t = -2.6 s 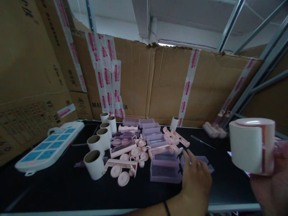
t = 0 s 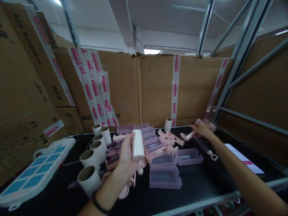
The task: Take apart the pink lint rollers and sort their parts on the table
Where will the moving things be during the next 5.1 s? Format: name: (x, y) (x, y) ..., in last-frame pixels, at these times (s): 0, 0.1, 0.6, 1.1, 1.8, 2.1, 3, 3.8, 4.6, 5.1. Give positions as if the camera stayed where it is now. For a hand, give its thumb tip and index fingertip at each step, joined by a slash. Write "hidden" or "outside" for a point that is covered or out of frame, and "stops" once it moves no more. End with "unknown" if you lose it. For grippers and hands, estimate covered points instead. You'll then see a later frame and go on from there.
white lint roll: (139, 143) (139, 142) (144, 145) (147, 146) (146, 143) (130, 137) (130, 132) (132, 132) stops
pink roller frame: (189, 136) (186, 137) (177, 138) stops
translucent purple roller handle: (202, 146) (200, 145) (195, 147) stops
pink heart-shaped handle cap: (213, 156) (210, 156) (207, 156) stops
round pink end cap: hidden hidden hidden (157, 142) (154, 133) (156, 136) hidden hidden hidden hidden
right hand: (189, 126)/(192, 130) (188, 127)/(190, 129) (184, 125)/(184, 126) (160, 145)/(152, 138) (158, 129)/(152, 130) (158, 132)/(153, 135) (143, 135)/(139, 130) (145, 135)/(139, 132) (146, 135)/(140, 132) (147, 137)/(140, 135)

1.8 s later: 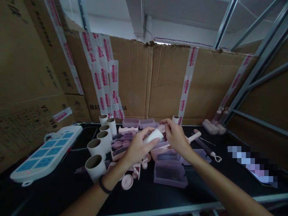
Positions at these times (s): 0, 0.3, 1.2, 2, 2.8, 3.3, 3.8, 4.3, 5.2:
white lint roll: (153, 137) (137, 130) (138, 124) (140, 124) (141, 125) (141, 125) (138, 126) (134, 124) (164, 118)
round pink end cap: hidden hidden (152, 129) hidden hidden (155, 132) (153, 135) hidden hidden
left hand: (159, 139)/(160, 132) (137, 122)/(138, 120) (136, 123)/(129, 119) (137, 123)/(130, 118) (138, 123)/(131, 118) (140, 125)/(132, 117) (136, 123)/(128, 118) (140, 124)/(123, 113) (146, 129)/(138, 117)
right hand: (166, 125)/(160, 125) (165, 128)/(160, 130) (152, 129)/(147, 123) (154, 129)/(147, 125) (155, 130)/(148, 126) (156, 132)/(148, 129) (156, 134)/(150, 132) (146, 125)/(142, 123) (163, 113)/(165, 110)

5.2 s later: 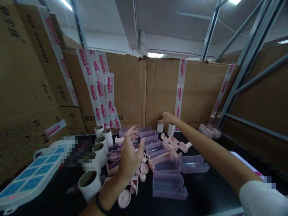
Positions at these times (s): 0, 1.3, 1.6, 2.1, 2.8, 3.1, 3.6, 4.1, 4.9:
pink roller frame: (186, 146) (183, 120) (144, 141) (146, 145) (156, 163) (155, 164) (157, 167) stops
clear-handled screwdriver: (199, 149) (199, 149) (199, 149) (200, 147) (202, 145) (192, 147) (196, 148) (192, 147) (186, 139)
left hand: (143, 139)/(135, 127) (153, 152)/(156, 144) (149, 145)/(153, 140) (148, 153)/(155, 152) (162, 174)/(162, 168) (160, 175)/(162, 179) (162, 172)/(161, 181) (166, 174)/(164, 183) (163, 173)/(163, 180)
right hand: (160, 121)/(161, 118) (184, 134)/(187, 133) (160, 149)/(159, 146) (189, 133)/(189, 129) (220, 140)/(215, 139) (205, 143)/(201, 143) (211, 139)/(204, 141) (203, 135)/(202, 140) (192, 132)/(191, 134)

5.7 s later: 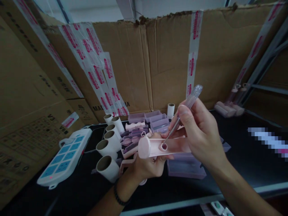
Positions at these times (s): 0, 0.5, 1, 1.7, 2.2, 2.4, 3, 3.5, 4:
pink roller frame: (164, 147) (164, 146) (165, 138) (196, 117) (196, 124) stops
translucent purple roller handle: hidden hidden hidden (153, 129) (153, 123) (157, 122) (161, 132) (159, 131) (149, 141)
pink heart-shaped handle cap: hidden hidden hidden hidden (173, 125) (180, 118) (170, 123) (167, 122) (200, 104)
clear-handled screwdriver: (184, 112) (185, 114) (182, 135) (199, 117) (207, 109) (210, 106) hidden hidden (233, 95)
right hand: (179, 108)/(179, 115) (183, 110)/(180, 116) (179, 150)/(172, 137) (203, 121)/(204, 116) (196, 116)/(201, 122) (197, 107)/(196, 116) (170, 120)/(170, 134) (168, 119)/(175, 132) (197, 102)/(196, 114)

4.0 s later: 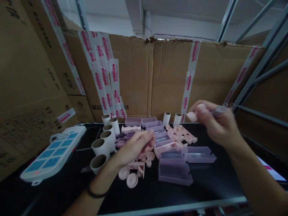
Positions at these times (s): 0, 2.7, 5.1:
clear-handled screwdriver: (217, 112) hidden (213, 140)
pink lint roller with heart handle: hidden (185, 126) (155, 139)
translucent purple roller cover: hidden (183, 128) (197, 124)
left hand: (154, 132)/(152, 147) (166, 137)/(159, 122) (136, 115)/(146, 123)
right hand: (191, 113)/(189, 124) (192, 128)/(188, 130) (200, 129)/(205, 126)

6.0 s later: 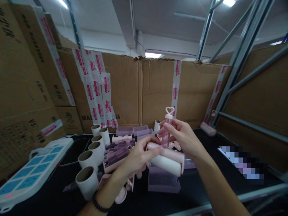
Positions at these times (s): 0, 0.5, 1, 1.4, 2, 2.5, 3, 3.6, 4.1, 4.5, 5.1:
pink lint roller with heart handle: (166, 157) (154, 149) (153, 150) (158, 138) (161, 141) (160, 142) (161, 143) (158, 148) (159, 151) (160, 150) (162, 149)
left hand: (164, 151)/(161, 145) (152, 136)/(160, 149) (145, 128)/(157, 144) (170, 145)/(160, 126) (169, 143)/(163, 131) (169, 143)/(162, 132) (169, 143)/(162, 131) (168, 157)/(164, 142) (164, 155)/(166, 142) (163, 154)/(165, 145) (162, 152)/(165, 142)
right hand: (163, 125)/(161, 127) (173, 145)/(162, 127) (168, 147)/(159, 134) (162, 133)/(160, 130) (164, 136)/(162, 141) (164, 135)/(159, 139) (164, 134)/(163, 142) (167, 152)/(165, 153) (168, 150)/(166, 153) (165, 148)/(164, 153) (167, 150)/(164, 153)

